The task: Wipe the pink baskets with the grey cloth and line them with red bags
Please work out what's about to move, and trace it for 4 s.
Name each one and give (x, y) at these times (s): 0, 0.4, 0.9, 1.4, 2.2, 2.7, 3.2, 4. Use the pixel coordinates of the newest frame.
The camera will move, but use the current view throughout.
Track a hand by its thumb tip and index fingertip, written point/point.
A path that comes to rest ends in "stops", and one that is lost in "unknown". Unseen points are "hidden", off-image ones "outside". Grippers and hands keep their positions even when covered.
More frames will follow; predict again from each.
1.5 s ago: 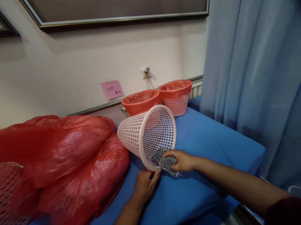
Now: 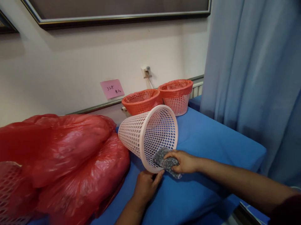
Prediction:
grey cloth: (167, 162) (174, 118) (153, 164) (136, 160) (171, 114) (174, 166) (140, 152) (176, 128)
left hand: (163, 172)/(165, 170) (152, 169)/(152, 180) (151, 171)/(154, 175) unknown
right hand: (174, 170)/(163, 160) (179, 124)/(173, 123) (156, 168)/(145, 157) (152, 176)/(136, 169) (171, 117)/(169, 114) (176, 168)/(169, 161) (160, 168)/(143, 161) (181, 137)/(176, 129)

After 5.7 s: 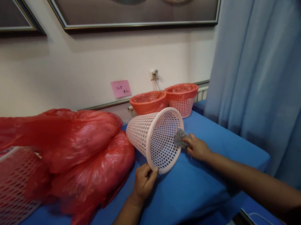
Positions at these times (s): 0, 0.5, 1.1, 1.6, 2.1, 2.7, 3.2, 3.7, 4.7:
pink perforated basket: (156, 139) (155, 140) (157, 142) (155, 139) (156, 132) (158, 136) (164, 133) (168, 136) (168, 136)
grey cloth: (181, 139) (174, 113) (142, 127) (187, 146) (161, 157) (195, 141) (192, 146) (195, 148) (200, 155)
empty red liner bag: (85, 214) (85, 214) (85, 214) (85, 214) (85, 214) (85, 214) (85, 214) (85, 214) outside
left hand: (157, 168)/(157, 176) (158, 168)/(159, 176) (158, 168)/(157, 177) (157, 168)/(158, 175) (153, 174)/(161, 177) (153, 163)/(156, 168) (136, 127)/(133, 142) (142, 160)/(144, 172) outside
right hand: (189, 148)/(182, 142) (176, 119)/(173, 109) (157, 141)/(143, 134) (187, 144)/(184, 139) (165, 179)/(156, 165) (195, 141)/(201, 131) (193, 145)/(195, 136) (196, 148)/(197, 136) (109, 206)/(104, 193)

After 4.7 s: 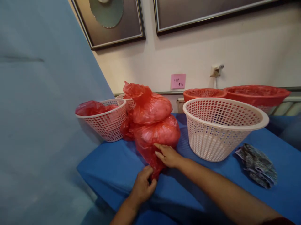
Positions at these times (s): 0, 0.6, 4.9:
round filled red bag: (158, 134) (158, 134) (164, 131)
empty red liner bag: (153, 164) (161, 169) (162, 160)
left hand: (153, 179)/(155, 181) (158, 187)/(157, 183) (135, 184)/(139, 171)
right hand: (156, 153)/(153, 145) (158, 149)/(155, 146) (170, 104)/(167, 102)

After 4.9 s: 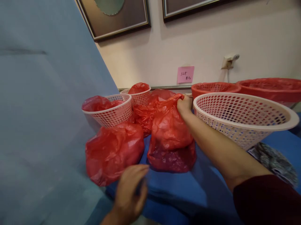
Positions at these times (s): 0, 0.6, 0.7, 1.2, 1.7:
left hand: (144, 179)/(149, 167) (164, 149)/(150, 135) (165, 144)/(152, 132) (154, 134)/(155, 133) (152, 134)/(147, 125)
right hand: (179, 98)/(175, 97) (169, 122)/(166, 119) (161, 140)/(154, 132) (174, 154)/(169, 140) (180, 153)/(177, 141)

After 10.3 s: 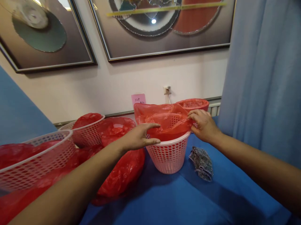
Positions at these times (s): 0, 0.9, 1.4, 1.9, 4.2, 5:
empty red liner bag: (165, 122) (161, 124) (168, 127) (169, 128) (166, 133) (164, 134)
left hand: (159, 141)/(162, 127) (148, 145)/(151, 143) (146, 147)/(148, 148) (147, 147)/(150, 146) (142, 142)/(138, 136) unknown
right hand: (193, 124)/(188, 121) (191, 130)/(185, 125) (193, 143)/(191, 143) (176, 152)/(168, 143) (174, 152)/(177, 150) (189, 144)/(186, 144)

